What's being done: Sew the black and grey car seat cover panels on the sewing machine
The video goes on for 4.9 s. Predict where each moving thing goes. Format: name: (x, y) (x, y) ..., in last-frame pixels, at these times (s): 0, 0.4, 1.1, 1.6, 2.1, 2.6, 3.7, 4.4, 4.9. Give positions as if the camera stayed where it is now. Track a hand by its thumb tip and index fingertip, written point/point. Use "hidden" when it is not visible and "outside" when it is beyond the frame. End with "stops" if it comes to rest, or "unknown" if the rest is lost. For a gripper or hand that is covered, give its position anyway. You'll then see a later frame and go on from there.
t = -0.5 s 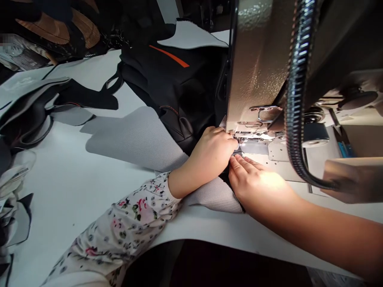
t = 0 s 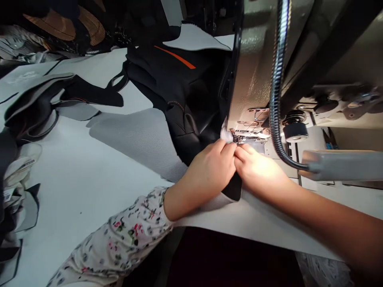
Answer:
black and grey car seat cover: (181, 112) (177, 109) (175, 104) (174, 103) (175, 111) (181, 103) (182, 102) (181, 102) (191, 121)
left hand: (232, 160)/(233, 156) (232, 149)/(232, 148) (234, 143)/(231, 143) (231, 143)/(233, 144) (230, 161)/(227, 164) (228, 135)/(226, 143) (232, 148)/(230, 153) (236, 149)/(235, 152) unknown
right hand: (237, 161)/(229, 157) (239, 147)/(240, 149) (242, 147)/(239, 146) (239, 145)/(237, 143) (232, 169)/(230, 156) (237, 169)/(229, 158) (238, 172)/(223, 162) (241, 165)/(229, 159) (232, 182)/(224, 178)

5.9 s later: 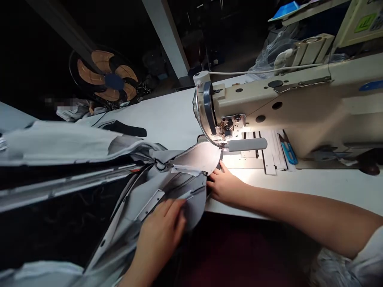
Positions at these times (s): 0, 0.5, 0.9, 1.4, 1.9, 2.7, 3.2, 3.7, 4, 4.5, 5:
black and grey car seat cover: (111, 207) (120, 186) (119, 185) (123, 192) (129, 184) (137, 177) (125, 190) (133, 184) (120, 192) (126, 198) (140, 186)
left hand: (180, 211)/(186, 204) (198, 153)/(204, 145) (205, 156)/(207, 156) (213, 159)/(216, 160) (218, 156)/(217, 161) (218, 151)/(218, 155) (193, 168)/(195, 151) (200, 151)/(198, 137) (192, 166)/(199, 154) (205, 180)/(209, 176) (216, 181)/(218, 180)
right hand: (210, 191)/(207, 185) (212, 191)/(201, 184) (213, 191)/(203, 185) (226, 185)/(218, 179) (223, 180)/(216, 175) (218, 173)/(214, 172) (201, 197)/(199, 198) (180, 214)/(182, 208) (191, 229)/(187, 215) (200, 216)/(196, 210) (209, 221)/(205, 215)

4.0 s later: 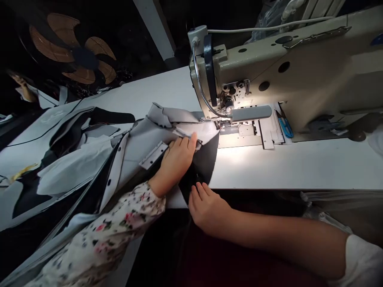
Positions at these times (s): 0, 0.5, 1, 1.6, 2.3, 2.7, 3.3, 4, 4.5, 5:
black and grey car seat cover: (114, 175) (121, 181) (136, 168) (146, 152) (146, 151) (145, 152) (145, 151) (145, 148) stops
left hand: (190, 146)/(196, 135) (204, 161)/(207, 157) (216, 160)/(217, 159) (214, 141)/(215, 147) (207, 138)/(211, 140) (213, 139)/(215, 135) (212, 138)/(215, 138) (215, 134)/(218, 137) (215, 135)/(220, 135) unknown
right hand: (194, 205)/(188, 194) (202, 193)/(197, 188) (211, 196)/(207, 192) (210, 174)/(206, 174) (213, 165)/(210, 165) (213, 164)/(210, 165) (213, 165)/(211, 165) (212, 166)/(208, 164) (215, 164)/(211, 161) (216, 162)/(212, 161)

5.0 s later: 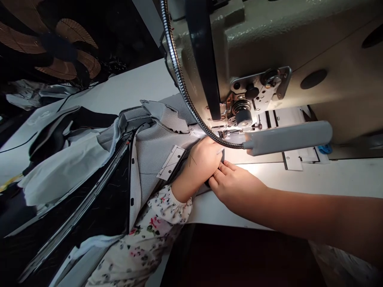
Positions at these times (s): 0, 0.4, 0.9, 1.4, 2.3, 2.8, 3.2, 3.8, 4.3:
black and grey car seat cover: (120, 175) (124, 176) (124, 178) (126, 176) (125, 178) (125, 177) (108, 203) (75, 216) (63, 222)
right hand: (219, 184)/(214, 181) (218, 179)/(210, 171) (219, 181)/(213, 173) (220, 180)/(214, 174) (224, 171)/(216, 169) (224, 165)/(218, 164) (213, 176)/(211, 172) (173, 232)/(168, 226) outside

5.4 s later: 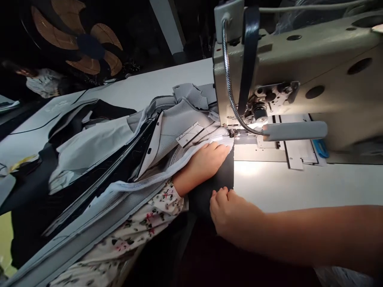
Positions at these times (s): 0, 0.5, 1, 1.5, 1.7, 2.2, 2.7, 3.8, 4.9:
black and grey car seat cover: (132, 163) (136, 163) (137, 160) (145, 156) (145, 156) (145, 155) (138, 157) (146, 157) (129, 163)
left hand: (221, 157)/(226, 153) (224, 151)/(227, 149) (228, 145)/(229, 148) (224, 147)/(226, 155) (224, 147)/(226, 154) (227, 143)/(229, 147) (211, 165)/(214, 158) (225, 156)/(231, 157) (129, 233)/(134, 225)
right hand: (222, 212)/(215, 200) (221, 205)/(214, 191) (223, 197)/(217, 184) (222, 195)/(217, 182) (222, 193)/(218, 180) (224, 187)/(220, 177) (218, 194)/(214, 185) (226, 189)/(222, 189) (207, 197)/(198, 182)

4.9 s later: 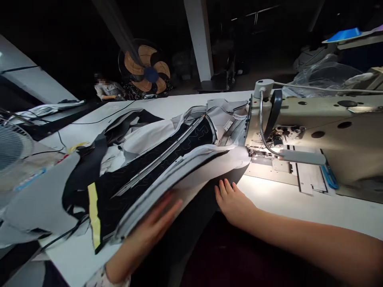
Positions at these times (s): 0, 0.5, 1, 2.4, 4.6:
black and grey car seat cover: (171, 159) (174, 160) (176, 165) (186, 156) (195, 149)
left hand: (162, 213)/(176, 202) (220, 183)/(229, 166) (231, 190)/(232, 189) (234, 178)/(244, 166) (239, 171)/(249, 169)
right hand: (221, 202)/(215, 187) (230, 209)/(222, 196) (233, 217)/(225, 208) (234, 212)/(228, 204) (240, 209)/(233, 207)

